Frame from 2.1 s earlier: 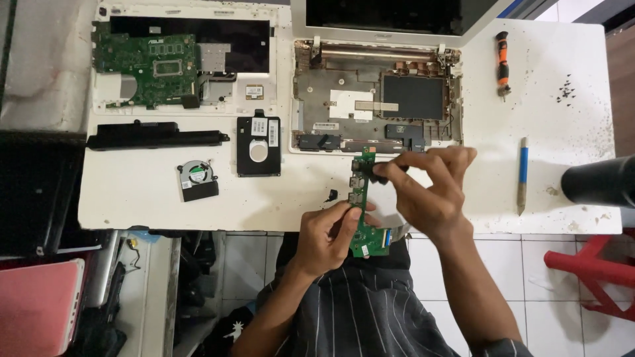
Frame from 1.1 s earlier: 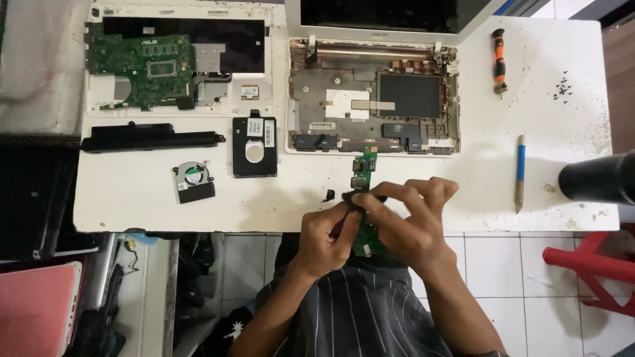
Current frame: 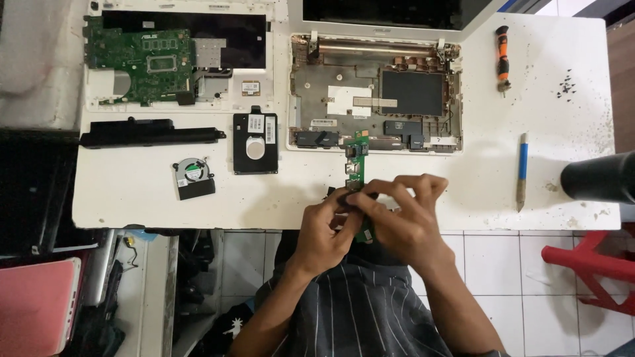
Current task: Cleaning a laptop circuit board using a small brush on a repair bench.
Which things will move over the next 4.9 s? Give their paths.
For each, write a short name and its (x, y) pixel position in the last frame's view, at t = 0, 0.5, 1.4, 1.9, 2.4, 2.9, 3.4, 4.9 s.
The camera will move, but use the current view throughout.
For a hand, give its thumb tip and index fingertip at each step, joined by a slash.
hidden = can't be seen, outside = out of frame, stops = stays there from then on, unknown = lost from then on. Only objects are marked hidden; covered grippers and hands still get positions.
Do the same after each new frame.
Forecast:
green L-shaped circuit board with ribbon cable: (358, 191) (359, 194) (349, 196) (355, 197) (353, 197) (349, 196) (345, 195) (354, 201)
small black brush: (346, 200) (357, 203) (360, 199) (356, 216) (357, 215) (359, 225) (365, 236) (365, 222)
left hand: (360, 206)/(369, 205) (369, 206)/(380, 197) (338, 192)/(358, 211) (348, 192)/(369, 203) (345, 191)/(370, 197) (340, 191)/(366, 194) (337, 190)/(364, 186) (345, 198)/(370, 197)
right hand: (371, 194)/(355, 201) (391, 194)/(363, 205) (388, 196)/(367, 206) (380, 207)/(354, 216) (386, 210)/(361, 216) (377, 226)/(365, 228) (377, 232)/(369, 235) (389, 214)/(367, 227)

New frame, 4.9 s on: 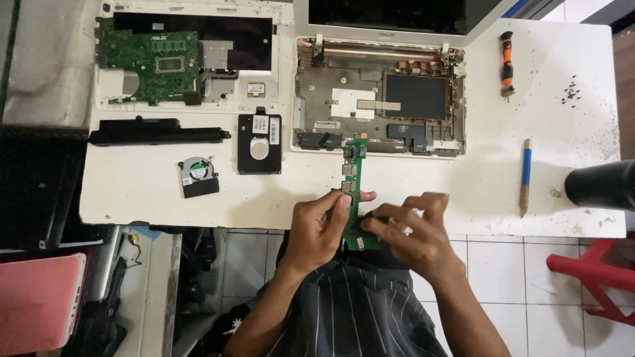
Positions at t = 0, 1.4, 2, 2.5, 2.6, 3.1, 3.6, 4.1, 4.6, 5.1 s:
green L-shaped circuit board with ribbon cable: (353, 201) (358, 213) (360, 213) (362, 217) (362, 218) (364, 223) (376, 261) (376, 242) (381, 212) (353, 198)
small black brush: (364, 222) (370, 205) (384, 179) (387, 167) (389, 171) (407, 141) (432, 222) (420, 212) (419, 186) (444, 192)
left hand: (345, 198)/(369, 197) (351, 207)/(347, 240) (355, 211)/(363, 238) (358, 210)/(356, 248) (359, 208)/(356, 248) (362, 211)/(367, 239) (385, 252)/(407, 246) (394, 246)/(395, 252) (357, 225)/(377, 193) (348, 203)/(357, 190)
right hand: (388, 215)/(366, 227) (388, 195)/(373, 209) (405, 169)/(391, 179) (407, 162)/(394, 171) (407, 161)/(392, 174) (427, 135)/(411, 139) (441, 223)/(436, 215) (416, 215)/(412, 206) (420, 190)/(422, 176) (441, 191)/(447, 182)

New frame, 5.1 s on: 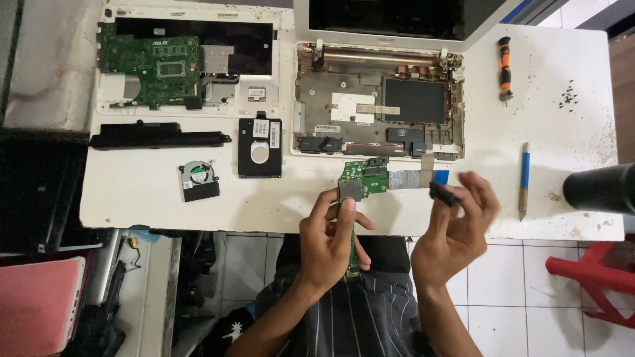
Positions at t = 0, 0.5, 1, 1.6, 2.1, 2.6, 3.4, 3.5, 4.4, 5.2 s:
green L-shaped circuit board with ribbon cable: (352, 200) (355, 202) (354, 204) (358, 207) (359, 206) (359, 206) (361, 172) (353, 164) (367, 113) (364, 114)
small black brush: (443, 194) (371, 200) (367, 198) (386, 193) (391, 171) (378, 167) (383, 130) (352, 149) (373, 95) (368, 104)
left hand: (348, 205)/(356, 193) (354, 213)/(365, 205) (352, 214)/(363, 208) (358, 217)/(366, 205) (362, 220)/(367, 208) (361, 218)/(369, 212) (359, 180)/(368, 171) (360, 169)/(370, 163) (366, 120)/(379, 112) (365, 119)/(376, 108)
right hand: (440, 193)/(445, 185) (393, 195)/(374, 202) (387, 194)/(374, 205) (408, 182)/(390, 189) (419, 165)/(398, 170) (390, 162)/(382, 163) (408, 125)/(388, 128) (376, 144)/(359, 154) (391, 88)/(379, 95) (388, 95)/(376, 106)

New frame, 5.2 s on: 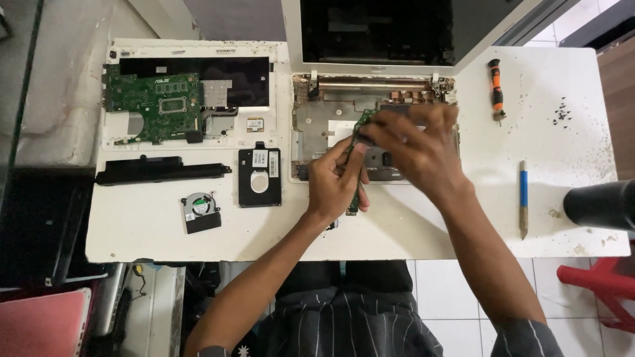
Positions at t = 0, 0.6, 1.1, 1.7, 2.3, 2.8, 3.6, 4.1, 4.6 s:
green L-shaped circuit board with ribbon cable: (360, 144) (364, 146) (365, 146) (361, 143) (337, 137) (371, 151) (423, 163) (403, 141) (396, 139)
small black brush: (363, 134) (387, 110) (383, 108) (381, 122) (366, 210) (434, 175) (454, 108) (397, 153) (387, 152)
left hand: (361, 149)/(371, 138) (365, 153)/(374, 156) (363, 154)/(374, 145) (360, 151)/(369, 141) (332, 142)/(342, 134) (367, 158)/(361, 144) (394, 176)/(406, 161) (383, 160)/(389, 162) (375, 160)/(380, 173)
right hand: (383, 126)/(372, 135) (393, 104)/(387, 109) (396, 116)/(384, 115) (389, 124)/(380, 127) (365, 214)/(362, 209) (429, 171)/(430, 167) (459, 99)/(444, 98) (412, 159)/(398, 159) (396, 154)/(389, 157)

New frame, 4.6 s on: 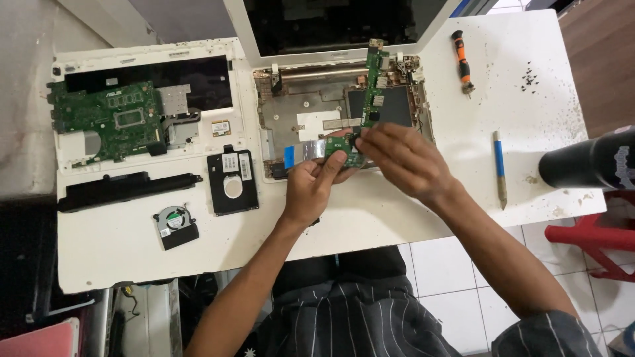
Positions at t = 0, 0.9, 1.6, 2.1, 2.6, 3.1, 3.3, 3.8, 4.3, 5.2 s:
green L-shaped circuit board with ribbon cable: (365, 127) (355, 127) (346, 129) stops
small black brush: (357, 142) (353, 145) (342, 140) (348, 142) (369, 126) (344, 144) (371, 128) (342, 145) (355, 135) (347, 140)
left hand: (346, 151)/(355, 164) (338, 144)/(346, 149) (348, 154)/(338, 135) (345, 154)/(338, 134) (331, 153)/(329, 134) (340, 157)/(337, 137) (341, 157)/(338, 137) (342, 160)/(338, 137) (342, 158)/(339, 140) (339, 157)/(335, 137)
right hand: (367, 143)/(360, 146) (362, 151)/(354, 155) (361, 138)/(346, 141) (367, 136)/(355, 144) (390, 121)/(374, 131) (367, 135)/(348, 146) (395, 118)/(374, 132) (364, 136)/(351, 149) (374, 129)/(361, 141) (367, 134)/(347, 146)

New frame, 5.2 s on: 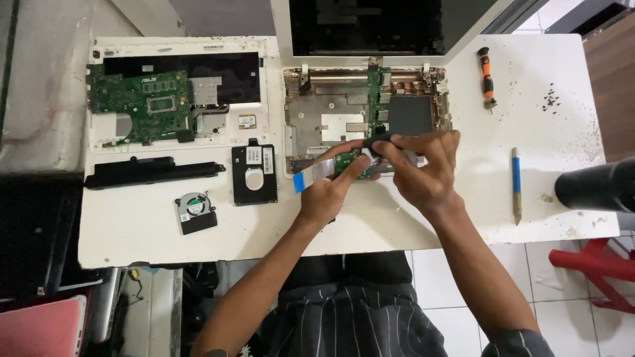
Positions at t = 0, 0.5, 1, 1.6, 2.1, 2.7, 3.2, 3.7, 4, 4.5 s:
small black brush: (375, 144) (391, 128) (367, 147) (382, 133) (383, 131) (379, 135) (384, 131) (397, 127) (400, 121) (377, 132)
left hand: (365, 160)/(362, 140) (354, 154)/(353, 136) (365, 160)/(363, 139) (373, 161)/(367, 141) (368, 159)/(366, 141) (378, 164)/(375, 145) (375, 166)/(372, 145) (366, 162)/(365, 141) (367, 160)/(367, 138) (376, 164)/(374, 143)
right hand: (396, 139)/(375, 149) (412, 122)/(395, 133) (390, 139)/(372, 149) (409, 131)/(383, 138) (408, 126)/(385, 133) (409, 131)/(382, 138) (410, 122)/(388, 133) (422, 120)/(399, 130) (425, 115)/(401, 124) (410, 126)/(384, 137)

